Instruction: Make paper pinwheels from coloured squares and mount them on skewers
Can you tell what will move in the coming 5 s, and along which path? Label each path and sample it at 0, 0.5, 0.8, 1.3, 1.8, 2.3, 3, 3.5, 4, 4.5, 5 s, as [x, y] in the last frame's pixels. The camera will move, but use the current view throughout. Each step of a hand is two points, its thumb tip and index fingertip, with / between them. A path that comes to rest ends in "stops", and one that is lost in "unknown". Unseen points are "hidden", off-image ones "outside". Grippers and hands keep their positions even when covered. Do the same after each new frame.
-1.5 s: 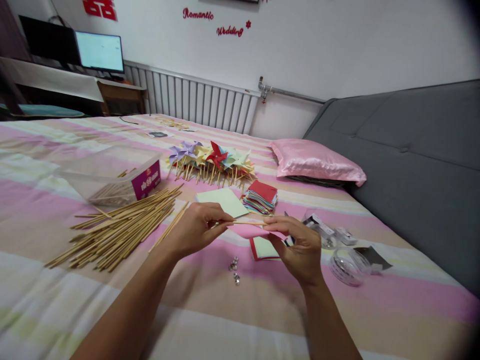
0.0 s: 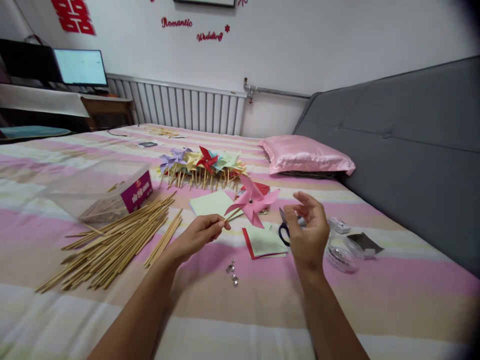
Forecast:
pink paper pinwheel on skewer: [251, 202] [255, 201] [252, 200] [252, 203] [242, 193] [215, 179] [220, 183] [210, 191] [197, 201] stops
left hand: [227, 223]/[230, 231] [231, 224]/[235, 233] [231, 223]/[233, 232] [230, 223]/[233, 232] [227, 217]/[229, 224] [224, 213]/[226, 215] [232, 220]/[234, 221] [197, 199]/[200, 196] [198, 201]/[197, 199] [201, 204]/[196, 205] [198, 201]/[197, 197]
right hand: [284, 208]/[294, 195] [256, 219]/[256, 218] [257, 218]/[259, 212] [268, 213]/[269, 213] [246, 230]/[249, 232] [236, 238]/[233, 236] [227, 250]/[228, 247] [228, 254]/[229, 252] [229, 258]/[228, 258] stops

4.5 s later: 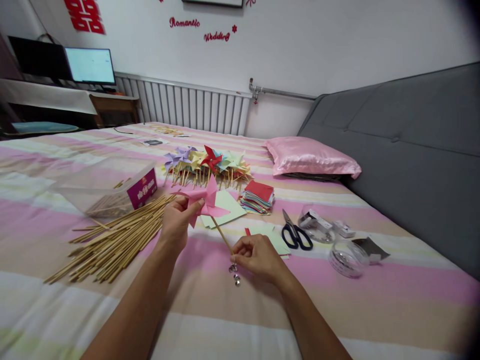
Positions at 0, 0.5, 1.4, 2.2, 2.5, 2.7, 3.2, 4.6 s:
pink paper pinwheel on skewer: [203, 202] [203, 201] [241, 163] [228, 159] stops
left hand: [206, 202]/[201, 203] [204, 199]/[202, 196] [184, 196]/[188, 200] [189, 198]/[193, 201] [189, 199]/[194, 202] [190, 199]/[195, 203] [215, 227]/[212, 225] [189, 358]/[193, 311]
right hand: [233, 259]/[231, 259] [232, 257]/[231, 257] [241, 214]/[246, 213] [230, 183]/[234, 183] [227, 184]/[232, 182] [223, 185]/[227, 185] [275, 299]/[280, 272] [295, 315]/[298, 296]

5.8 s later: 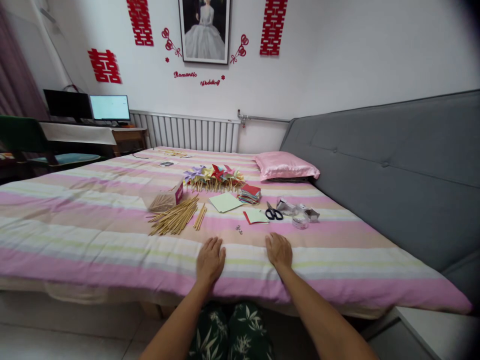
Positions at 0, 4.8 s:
left hand: [224, 248]/[224, 240] [217, 251]/[217, 259]

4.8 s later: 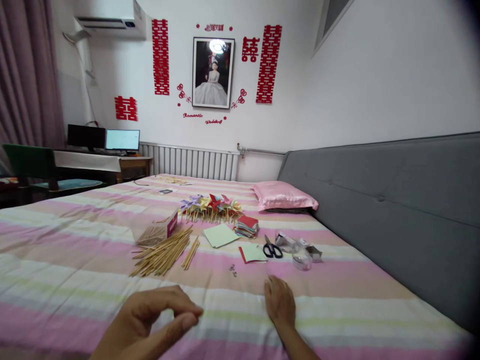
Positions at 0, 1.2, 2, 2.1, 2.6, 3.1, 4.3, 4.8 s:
pale green slit paper square: [253, 253] [253, 253] [253, 253] [253, 253] [254, 253] [255, 251] [247, 242] [245, 242]
left hand: [197, 312]/[197, 323] [236, 236]/[235, 238] [241, 241]/[240, 243] [242, 242]/[240, 243] [248, 250]/[251, 251] [253, 248]/[251, 253] [246, 236]/[246, 239] [249, 238]/[246, 240]
right hand: [269, 282]/[270, 277] [255, 245]/[257, 236] [259, 262]/[253, 240] [258, 263]/[252, 240] [257, 258]/[253, 242] [256, 257]/[252, 241] [248, 247]/[242, 235] [249, 247]/[242, 240]

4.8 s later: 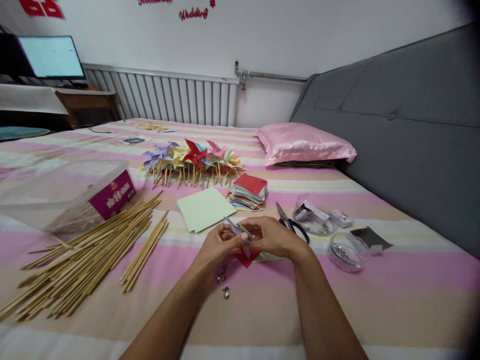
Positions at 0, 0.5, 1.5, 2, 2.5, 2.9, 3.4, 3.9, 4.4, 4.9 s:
pale green slit paper square: [240, 230] [251, 214] [255, 200] [236, 220] [245, 235] [241, 237] [241, 243] [240, 236] [234, 228] [235, 231]
purple slit paper square: [237, 233] [237, 233] [255, 245] stops
left hand: [248, 234]/[241, 232] [241, 238]/[236, 237] [224, 217]/[224, 217] [233, 222]/[234, 227] [243, 233]/[242, 237] [230, 220]/[233, 224] [233, 223]/[234, 228] [241, 230]/[239, 236] [231, 223]/[232, 226] [234, 226]/[234, 230]
right hand: [248, 250]/[233, 234] [259, 217]/[254, 217] [268, 197]/[263, 194] [244, 210]/[239, 216] [247, 212]/[247, 201] [243, 217]/[243, 209] [240, 221]/[241, 218] [241, 213]/[243, 211] [241, 218]/[239, 213] [241, 214]/[241, 218]

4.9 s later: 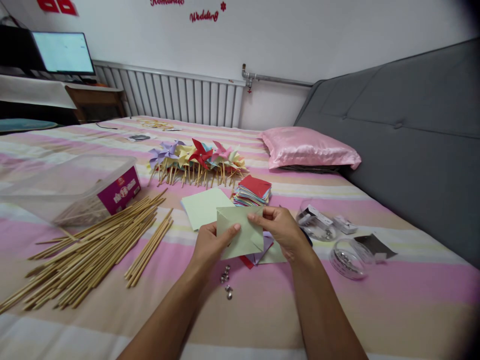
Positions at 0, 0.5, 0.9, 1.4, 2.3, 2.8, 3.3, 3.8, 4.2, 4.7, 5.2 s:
pale green slit paper square: [240, 231] [242, 236] [235, 226] [243, 231] [235, 225] [239, 226] [239, 231] [224, 216] [224, 218] [229, 224] [232, 222]
left hand: [241, 226]/[240, 230] [249, 231]/[246, 227] [237, 222]/[236, 219] [227, 215]/[226, 212] [233, 221]/[231, 222] [238, 224]/[238, 225] [239, 225]/[242, 224] [220, 213]/[220, 214] [220, 213]/[220, 210] [223, 213]/[226, 216] [231, 219]/[235, 219]
right hand: [249, 215]/[248, 218] [248, 214]/[246, 217] [245, 220]/[245, 217] [250, 217]/[250, 217] [245, 222]/[244, 213] [250, 213]/[249, 207] [249, 212]/[248, 208] [254, 207]/[252, 206] [236, 235]/[226, 221] [239, 230]/[239, 232] [244, 221]/[247, 225]

